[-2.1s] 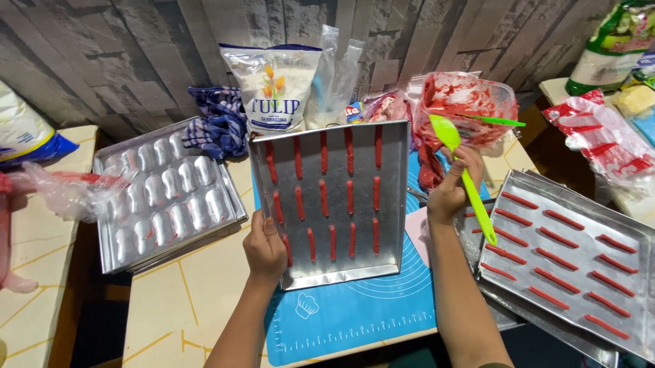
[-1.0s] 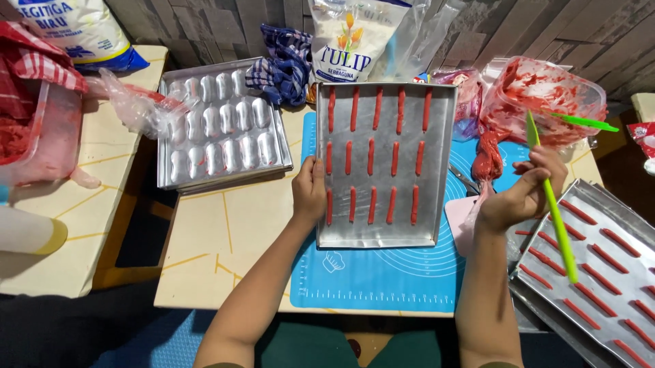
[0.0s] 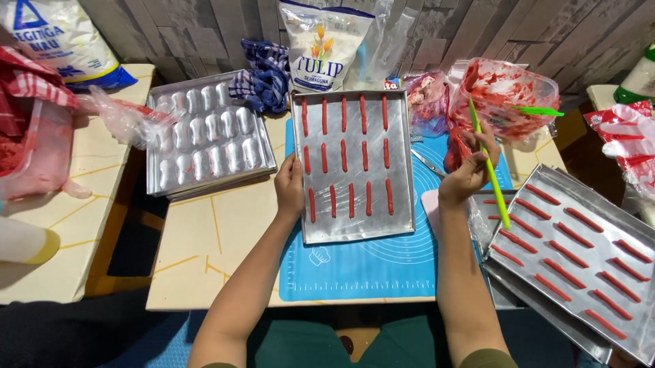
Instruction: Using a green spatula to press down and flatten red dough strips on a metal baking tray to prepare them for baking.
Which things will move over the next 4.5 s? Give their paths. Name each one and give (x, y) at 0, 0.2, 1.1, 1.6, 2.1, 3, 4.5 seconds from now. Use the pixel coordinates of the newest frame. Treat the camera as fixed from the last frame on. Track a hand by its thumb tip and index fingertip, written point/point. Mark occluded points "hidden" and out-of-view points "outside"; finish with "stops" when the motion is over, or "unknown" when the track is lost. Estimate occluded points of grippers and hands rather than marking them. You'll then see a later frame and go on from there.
long green spatula: (489, 166) (486, 167) (397, 158) (393, 168) (396, 169) (388, 178) (496, 121)
right hand: (487, 154)/(476, 135) (482, 148)/(479, 138) (351, 152)/(352, 143) (349, 156)/(352, 148) (349, 157)/(349, 147) (347, 163)/(347, 153) (456, 113)/(449, 109)

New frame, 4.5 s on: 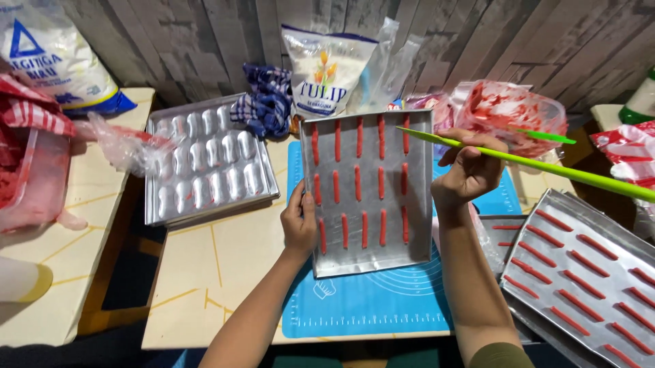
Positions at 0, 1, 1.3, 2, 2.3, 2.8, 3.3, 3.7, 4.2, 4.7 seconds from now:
long green spatula: (517, 159) (535, 152) (540, 177) (504, 236) (508, 234) (510, 236) (517, 238) (519, 237) (546, 234) (503, 180)
right hand: (474, 150)/(464, 144) (495, 138)/(474, 137) (508, 166)/(474, 148) (487, 229)/(464, 209) (490, 229)/(466, 209) (494, 231)/(472, 209) (500, 230)/(475, 209) (503, 231)/(477, 208) (542, 233)/(518, 208) (504, 160)/(502, 146)

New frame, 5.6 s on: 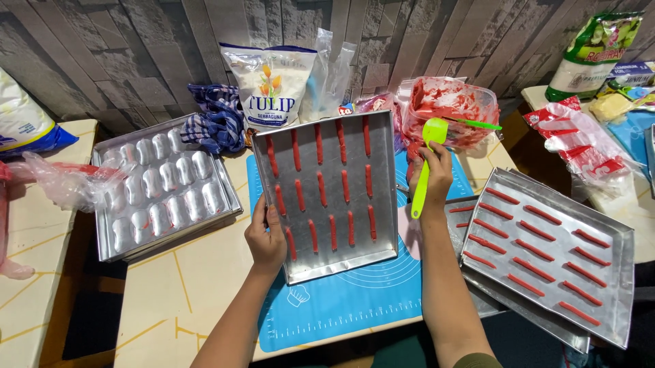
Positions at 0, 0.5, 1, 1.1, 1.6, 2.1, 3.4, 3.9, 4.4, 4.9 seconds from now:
long green spatula: (426, 169) (432, 172) (413, 161) (412, 162) (435, 171) (479, 167) (442, 180) (419, 218) (360, 250) (362, 220)
right hand: (418, 155)/(421, 150) (426, 154)/(424, 150) (410, 154)/(399, 143) (409, 155)/(397, 144) (427, 152)/(420, 150) (485, 157)/(478, 150) (435, 161)/(433, 160) (405, 195)/(406, 186) (336, 227)/(340, 222) (330, 203)/(337, 186)

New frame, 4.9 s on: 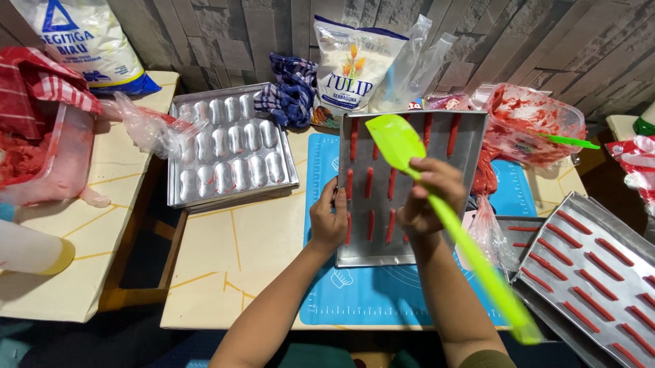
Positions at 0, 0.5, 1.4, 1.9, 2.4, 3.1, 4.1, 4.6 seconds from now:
long green spatula: (446, 217) (460, 198) (478, 196) (473, 194) (463, 189) (557, 215) (532, 205) (595, 239)
right hand: (418, 193)/(424, 178) (403, 168)/(410, 157) (424, 171)/(432, 152) (418, 166)/(417, 155) (408, 161)/(407, 150) (555, 190)/(540, 180) (524, 182)/(503, 169) (588, 221)/(566, 199)

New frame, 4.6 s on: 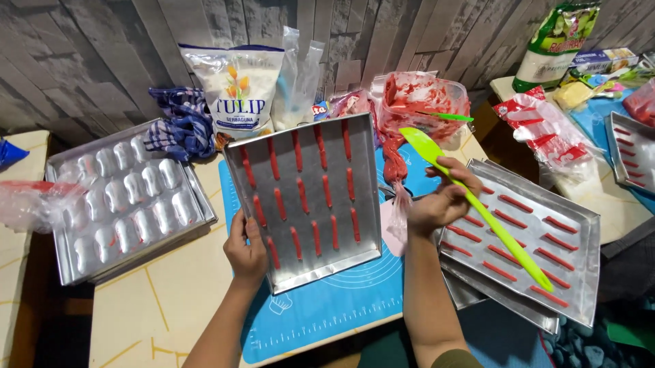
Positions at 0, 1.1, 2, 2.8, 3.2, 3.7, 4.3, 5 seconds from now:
long green spatula: (477, 205) (399, 258) (409, 233) (400, 232) (398, 233) (401, 232) (460, 178) (433, 153)
right hand: (467, 191)/(449, 173) (370, 247)/(367, 222) (393, 220)/(389, 204) (385, 220)/(379, 200) (384, 223)/(378, 200) (386, 222)/(382, 201) (449, 155)/(438, 146) (422, 136)/(412, 130)

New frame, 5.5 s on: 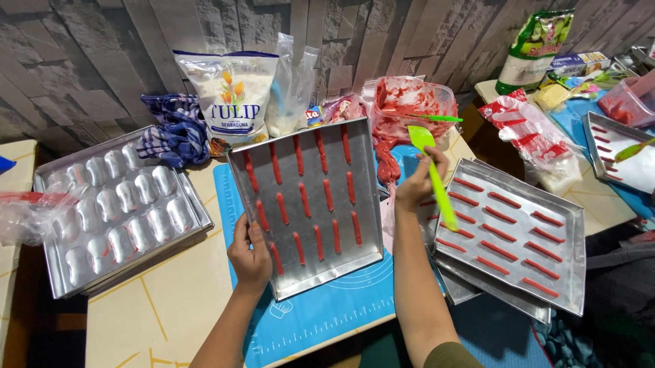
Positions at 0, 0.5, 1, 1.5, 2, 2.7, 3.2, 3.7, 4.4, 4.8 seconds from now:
long green spatula: (435, 178) (498, 166) (494, 172) (504, 224) (411, 225) (453, 178) (446, 154) (418, 157) (429, 160) (416, 144)
right hand: (427, 156)/(427, 149) (498, 150)/(498, 146) (490, 156)/(488, 149) (495, 211)/(485, 199) (400, 217)/(394, 195) (435, 174)/(427, 150) (400, 151)/(391, 140) (376, 155)/(366, 145) (383, 160)/(370, 141) (373, 170)/(358, 156)

